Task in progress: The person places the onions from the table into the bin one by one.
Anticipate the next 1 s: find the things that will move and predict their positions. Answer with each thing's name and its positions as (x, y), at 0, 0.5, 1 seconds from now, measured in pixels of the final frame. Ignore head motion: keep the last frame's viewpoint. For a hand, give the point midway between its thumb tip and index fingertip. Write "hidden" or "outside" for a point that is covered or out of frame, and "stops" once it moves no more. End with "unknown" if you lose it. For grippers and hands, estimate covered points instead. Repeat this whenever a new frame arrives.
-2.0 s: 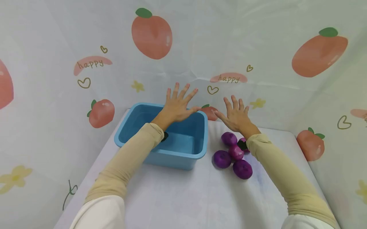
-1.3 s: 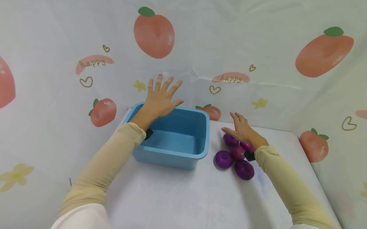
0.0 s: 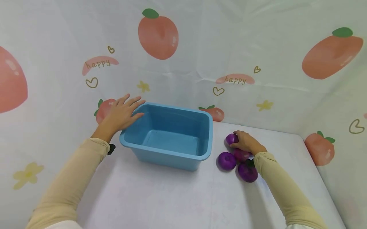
purple onion: (232, 141) (232, 140) (231, 130)
right hand: (232, 139) (231, 140) (230, 130)

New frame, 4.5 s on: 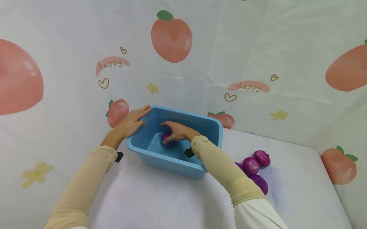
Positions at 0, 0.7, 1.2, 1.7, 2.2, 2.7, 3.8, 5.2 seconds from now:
magenta onion: (261, 158) (261, 158) (261, 158) (261, 158) (261, 158) (261, 158) (261, 157) (240, 119)
right hand: (159, 133) (162, 123) (184, 113) (224, 115) (256, 137) (262, 152) (260, 155) (237, 115)

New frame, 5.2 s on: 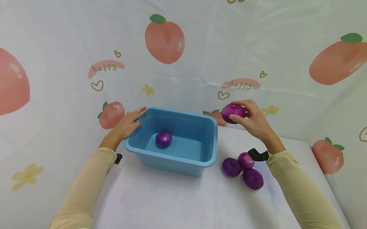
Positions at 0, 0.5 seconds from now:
magenta onion: (233, 113) (202, 110)
right hand: (231, 110) (198, 108)

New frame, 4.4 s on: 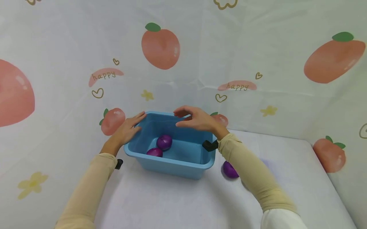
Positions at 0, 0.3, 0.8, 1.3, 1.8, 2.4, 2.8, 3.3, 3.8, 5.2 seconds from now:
magenta onion: (245, 161) (245, 161) (245, 161) (245, 161) (246, 161) (246, 160) (244, 151) (235, 137) (215, 134) (167, 122)
right hand: (174, 119) (199, 119) (233, 135) (245, 149) (243, 157) (243, 157) (242, 148) (234, 132) (214, 134) (162, 122)

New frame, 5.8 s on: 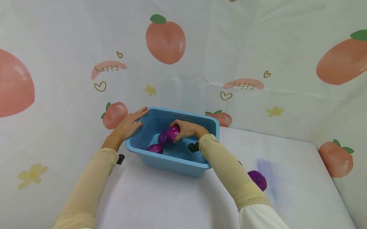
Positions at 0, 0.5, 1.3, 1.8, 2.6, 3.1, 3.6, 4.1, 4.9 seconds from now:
magenta onion: (173, 134) (177, 136) (178, 145) stops
right hand: (170, 134) (174, 136) (173, 136) (169, 125) (217, 117) (236, 138) (234, 157) (229, 164) (228, 166)

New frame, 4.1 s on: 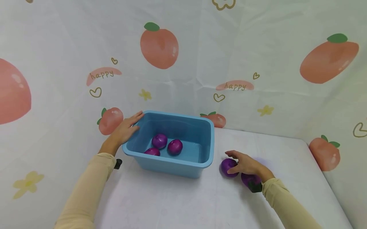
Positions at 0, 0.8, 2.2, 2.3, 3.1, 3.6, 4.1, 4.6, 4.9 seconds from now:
purple onion with pale underside: (229, 167) (229, 167) (207, 126) (202, 124) (168, 126) (158, 126) (161, 138) (162, 140) (162, 142)
right hand: (226, 163) (224, 165) (204, 122) (199, 120) (166, 122) (155, 123) (159, 136) stops

